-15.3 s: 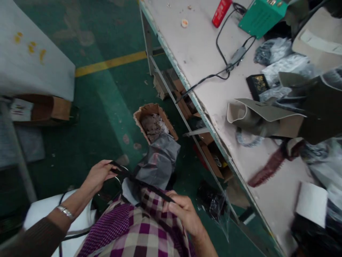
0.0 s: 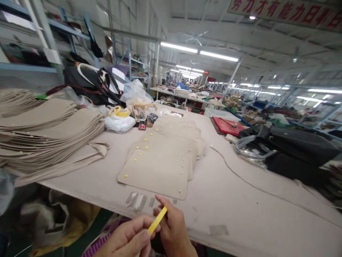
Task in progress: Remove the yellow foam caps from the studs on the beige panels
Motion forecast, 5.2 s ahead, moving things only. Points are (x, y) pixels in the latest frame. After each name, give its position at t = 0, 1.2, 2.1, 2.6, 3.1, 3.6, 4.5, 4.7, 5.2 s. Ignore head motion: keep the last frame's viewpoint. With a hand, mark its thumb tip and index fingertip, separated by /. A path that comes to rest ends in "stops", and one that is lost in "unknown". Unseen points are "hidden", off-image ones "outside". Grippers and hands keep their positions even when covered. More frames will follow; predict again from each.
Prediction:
thin yellow tape roll: (157, 221) (164, 193) (162, 180) (159, 183) (159, 183) (159, 184) (160, 182) (158, 183) (163, 180)
beige studded panel: (154, 175) (154, 175) (154, 175) (154, 175) (154, 175) (154, 175) (154, 175) (154, 175) (146, 180)
small yellow tape piece: hidden hidden (187, 186) (180, 190) (181, 192) (180, 191) hidden hidden (169, 201)
small yellow tape piece: hidden hidden hidden hidden hidden hidden hidden (170, 193) (185, 179)
left hand: (155, 225)/(160, 235) (171, 202)/(177, 198) (171, 186)/(173, 192) (167, 195)/(168, 196) (167, 192)/(167, 195) (167, 196)/(167, 197) (165, 192)/(171, 184) (164, 191)/(168, 196) (171, 190)/(170, 194)
right hand: (159, 212)/(154, 197) (180, 205)/(176, 208) (186, 184)/(187, 192) (179, 186)/(181, 196) (183, 188)/(187, 190) (180, 189)/(180, 193) (173, 193)/(168, 193) (174, 193)/(170, 194) (184, 175)/(184, 181)

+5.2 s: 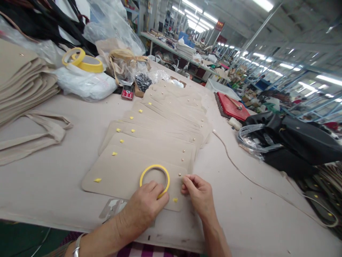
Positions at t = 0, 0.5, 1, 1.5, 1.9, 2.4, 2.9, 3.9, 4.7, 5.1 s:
thin yellow tape roll: (155, 181) (155, 181) (155, 182) (151, 183) (150, 189) (153, 190) (150, 190) stops
beige studded panel: (131, 179) (130, 179) (130, 179) (124, 190) stops
beige studded panel: (147, 158) (147, 158) (147, 158) (144, 165) (144, 167) stops
small yellow tape piece: (183, 178) (179, 173) (179, 175) (174, 190) (174, 192) (174, 196) (174, 200) stops
small yellow tape piece: hidden hidden hidden hidden hidden (175, 194) (178, 179) (176, 178) (176, 180) (176, 181)
left hand: (166, 197)/(164, 201) (165, 197)/(164, 201) (164, 198)/(163, 201) (158, 198)/(169, 189) (159, 206)/(166, 192) (162, 205)/(165, 213) (159, 211)/(159, 212) (158, 211)/(159, 212) (161, 203)/(166, 183) (161, 198)/(167, 201)
right hand: (184, 177)/(182, 180) (180, 173)/(179, 175) (181, 175)/(179, 178) (179, 191)/(175, 191) (169, 205)/(161, 206) (174, 195)/(172, 200) (179, 179)/(178, 183) (179, 179)/(178, 183) (172, 204)/(166, 197) (173, 201)/(167, 203)

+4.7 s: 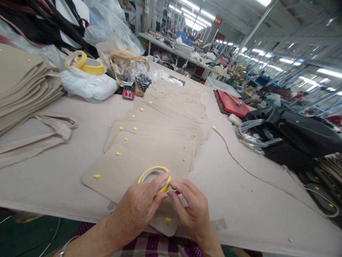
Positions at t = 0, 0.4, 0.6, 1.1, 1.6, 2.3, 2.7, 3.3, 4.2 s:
thin yellow tape roll: (154, 181) (155, 180) (161, 172) (160, 166) (159, 167) (160, 167) (152, 145) (154, 161) (156, 167)
beige studded panel: (130, 186) (130, 186) (130, 186) (130, 188) (130, 188) (132, 188) (133, 190) (131, 200) (130, 199)
beige studded panel: (147, 163) (147, 163) (147, 163) (146, 166) (146, 167) (148, 167) (149, 168) (147, 177) (146, 176)
beige studded panel: (153, 151) (153, 151) (153, 151) (152, 153) (152, 153) (154, 152) (152, 150) (148, 163) (147, 163)
small yellow tape piece: hidden hidden (178, 178) (185, 159) (184, 160) (183, 162) hidden hidden hidden
left hand: (165, 193)/(169, 175) (165, 189)/(170, 192) (171, 184)/(173, 192) (169, 178)/(168, 181) (168, 180)/(168, 182) (167, 182)/(168, 183) (160, 160)/(164, 159) (161, 172)/(171, 162) (167, 180)/(167, 188)
right hand: (175, 194)/(169, 188) (176, 192)/(170, 194) (180, 178)/(177, 183) (185, 159)/(183, 163) (187, 159)/(188, 161) (185, 162)/(182, 164) (191, 166)/(182, 160) (180, 171)/(176, 166) (171, 178)/(172, 183)

